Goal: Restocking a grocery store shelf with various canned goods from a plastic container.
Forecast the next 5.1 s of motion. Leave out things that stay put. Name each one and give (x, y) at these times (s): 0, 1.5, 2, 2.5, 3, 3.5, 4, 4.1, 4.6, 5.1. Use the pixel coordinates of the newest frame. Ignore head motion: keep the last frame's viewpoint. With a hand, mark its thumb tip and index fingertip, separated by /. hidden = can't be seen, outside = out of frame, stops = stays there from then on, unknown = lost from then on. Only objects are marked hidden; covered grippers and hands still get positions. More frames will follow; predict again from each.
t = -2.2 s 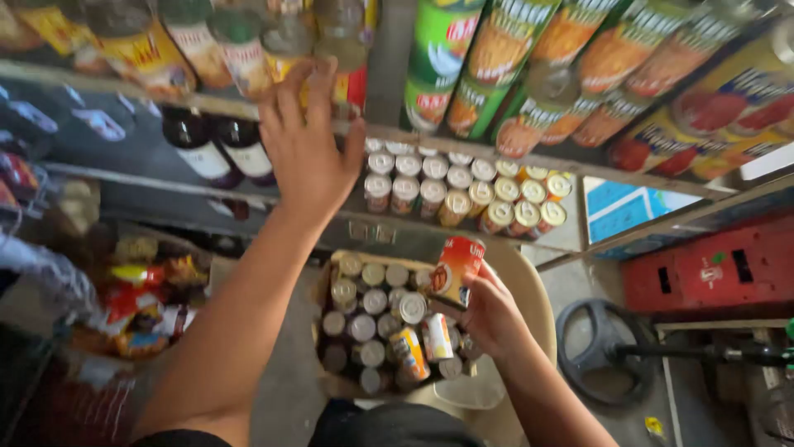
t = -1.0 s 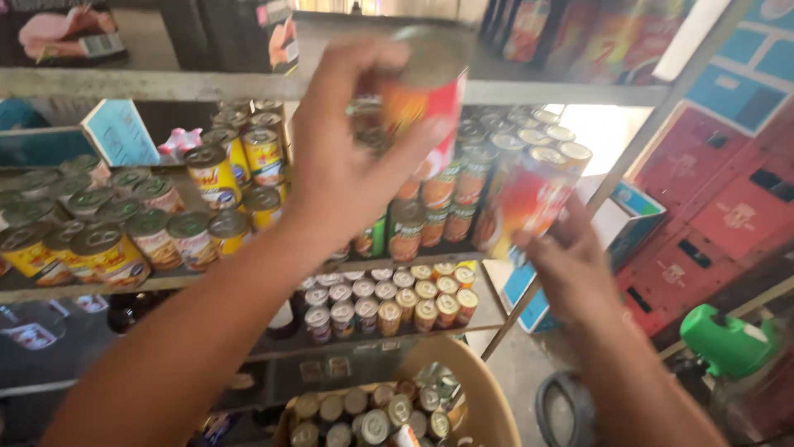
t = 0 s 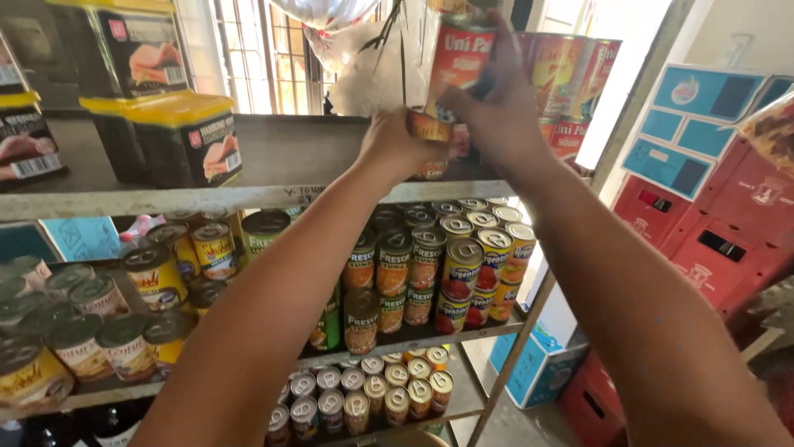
red Uni Pak squid can: (462, 68) (449, 68) (534, 26) (706, 43) (661, 67) (609, 72) (576, 68) (573, 67) (564, 65) (623, 48)
red Lucky 7 carne norte can: (431, 144) (441, 148) (503, 116) (645, 133) (611, 149) (569, 154) (544, 150) (541, 148) (538, 144) (575, 135)
red Lucky 7 carne norte can: (557, 75) (557, 75) (561, 77) (564, 79) (554, 83) (519, 78) (508, 76) (507, 74) (506, 75) (522, 77)
red Lucky 7 carne norte can: (533, 151) (533, 151) (543, 149) (552, 146) (544, 152) (506, 152) (496, 150) (495, 148) (493, 147) (505, 150)
left hand: (452, 152)/(418, 119) (445, 159)/(429, 130) (520, 128)/(504, 79) (576, 155)/(521, 105) (575, 148)/(515, 106) (536, 142)/(482, 105) (515, 147)/(469, 107) (514, 146)/(469, 106) (513, 146)/(469, 105) (521, 144)/(483, 107)
right hand: (444, 97)/(494, 15) (432, 112)/(446, 101) (514, 67)/(525, 57) (678, 79)/(682, 58) (633, 106)/(632, 95) (583, 114)/(588, 99) (551, 105)/(563, 92) (548, 103)/(558, 97) (539, 101)/(552, 94) (593, 80)/(597, 75)

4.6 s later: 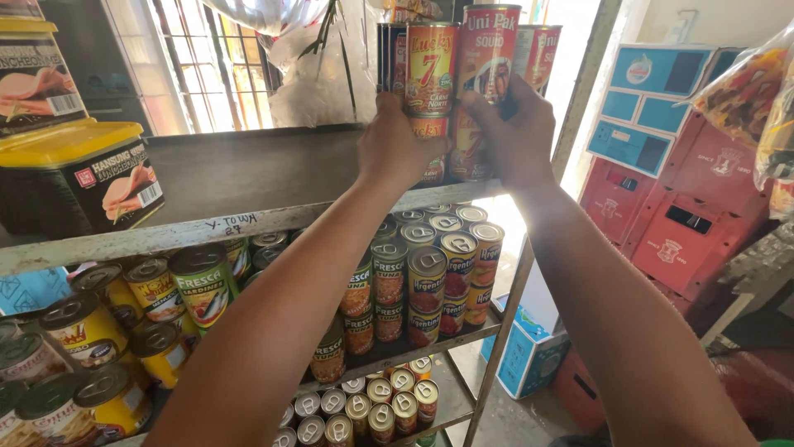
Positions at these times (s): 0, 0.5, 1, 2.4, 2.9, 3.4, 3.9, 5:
red Uni Pak squid can: (486, 55) (541, 31) (566, 42) (598, 59) (595, 61) outside outside outside
red Lucky 7 carne norte can: (471, 143) (505, 130) (532, 137) (553, 148) (555, 150) (583, 91) outside outside
red Lucky 7 carne norte can: (429, 70) (445, 71) (479, 72) (512, 73) (515, 73) (526, 58) stops
red Lucky 7 carne norte can: (427, 149) (438, 151) (465, 153) (493, 154) (496, 152) (490, 149) (484, 145) (484, 145)
left hand: (449, 146)/(397, 106) (454, 143)/(412, 107) (493, 134)/(444, 112) (528, 123)/(461, 92) (526, 131)/(470, 79) (611, 112)/(570, 25) outside outside
right hand: (465, 96)/(481, 86) (513, 69)/(520, 62) (537, 83)/(545, 67) (562, 102)/(565, 88) (566, 104)/(567, 87) (618, 44)/(617, 20) outside (540, 3)/outside

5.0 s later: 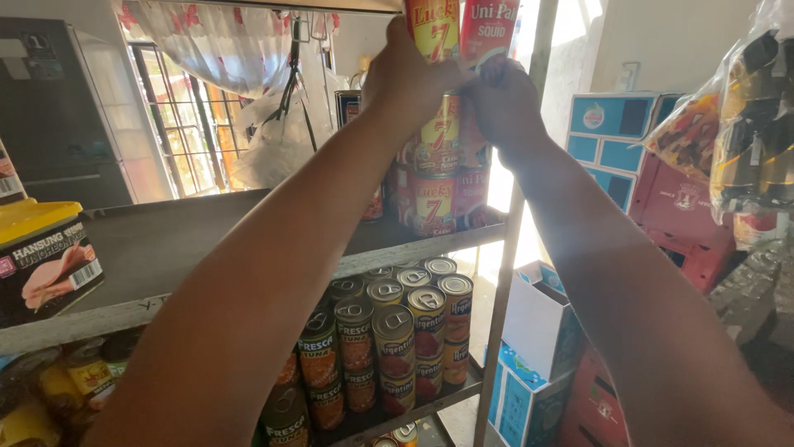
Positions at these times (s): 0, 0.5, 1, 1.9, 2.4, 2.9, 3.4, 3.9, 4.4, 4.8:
red Uni Pak squid can: (489, 31) (484, 37) (482, 43) (483, 49) (468, 67) hidden hidden hidden hidden hidden
red Lucky 7 carne norte can: (433, 27) (441, 41) (439, 49) (437, 53) (425, 70) hidden hidden hidden hidden hidden
left hand: (467, 67)/(411, 28) (472, 82)/(412, 60) (473, 87)/(408, 70) (466, 90)/(400, 68) (416, 107)/(353, 81) outside outside outside outside outside
right hand: (464, 80)/(470, 75) (477, 72)/(473, 70) (470, 79)/(474, 63) (470, 98)/(500, 68) (493, 178)/(518, 128) outside/(367, 423) outside outside outside outside

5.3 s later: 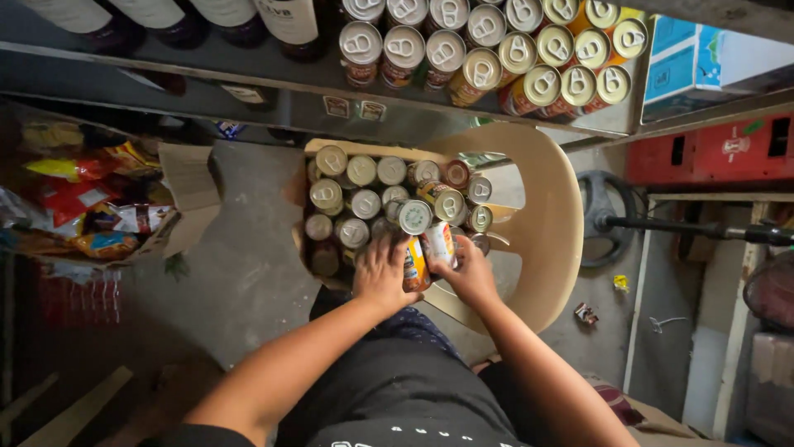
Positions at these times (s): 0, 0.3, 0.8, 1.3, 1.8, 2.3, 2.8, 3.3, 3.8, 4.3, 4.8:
orange and yellow can: (414, 264) (407, 269) (351, 260) (353, 258) (347, 241) (364, 246) (370, 247) (377, 244) (369, 243) (340, 253) (340, 253)
white Century tuna can with green lid: (440, 246) (444, 248) (450, 251) (436, 251) (419, 242) (421, 241) (431, 261) (472, 250) (484, 251) (461, 237) (339, 154)
left hand: (421, 296)/(403, 235) (414, 295)/(398, 241) (333, 254)/(349, 252) (314, 242)/(354, 257) (352, 243)/(329, 229) (378, 272)/(359, 232) (386, 275)/(366, 230) (396, 275)/(371, 230) (395, 262)/(372, 230) (435, 291)/(425, 241) (186, 181)/(124, 122)
right hand: (434, 267)/(456, 238) (439, 266)/(450, 246) (450, 262)/(463, 233) (425, 264)/(447, 223) (421, 255)/(435, 229) (426, 260)/(434, 225) (429, 284)/(437, 245) (459, 273)/(466, 251) (463, 270)/(476, 246) (431, 262)/(441, 231) (333, 202)/(359, 170)

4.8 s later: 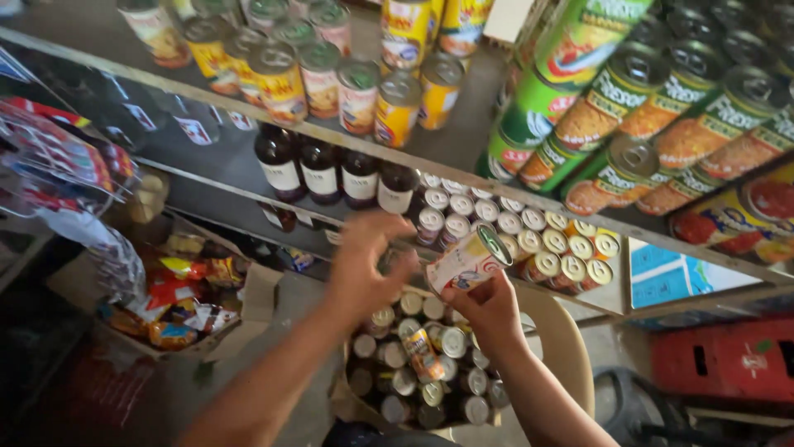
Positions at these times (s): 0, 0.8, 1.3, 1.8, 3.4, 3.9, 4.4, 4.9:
white Century tuna can with green lid: (469, 261) (472, 246) (678, 177) hidden hidden (426, 131) (374, 93) (377, 88)
white Century tuna can with green lid: (357, 96) (350, 109) (483, 60) outside outside (296, 149) (330, 127) (329, 108)
left hand: (411, 258)/(405, 231) (364, 123)/(338, 104) (520, 99)/(469, 27) unknown
right hand: (447, 295)/(464, 279) (446, 271)/(463, 259) (617, 221)/(665, 180) unknown

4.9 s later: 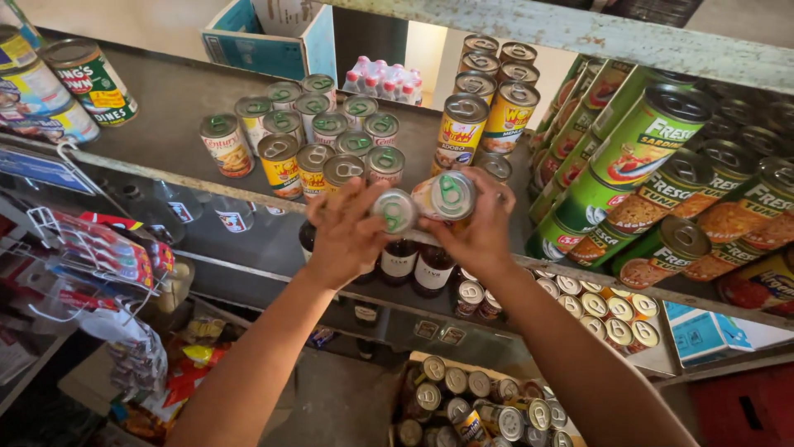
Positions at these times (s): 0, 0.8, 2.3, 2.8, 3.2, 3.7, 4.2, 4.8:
white Century tuna can with green lid: (444, 197) (427, 202) stops
white Century tuna can with green lid: (392, 215) (389, 190) stops
yellow Ulam adobo can: (460, 130) (460, 130) (479, 128) (499, 166) (496, 173) (531, 173) (578, 189) (576, 193)
yellow Ulam lechon paksiw can: hidden (469, 205) (476, 215) (482, 225) (481, 223) (519, 248) (557, 288) (586, 315)
left hand: (393, 231)/(383, 219) (396, 206)/(373, 177) (493, 148)/(460, 87) (518, 187)/(497, 131) (516, 191)/(492, 133) (555, 201)/(527, 147) (604, 241)/(571, 179) (601, 247)/(584, 191)
right hand: (424, 225)/(468, 170) (456, 221)/(490, 184) (475, 226)/(504, 196) (470, 227)/(502, 183) (469, 228)/(496, 189) (518, 246)/(534, 199) (587, 277)/(563, 226) (642, 274)/(565, 266)

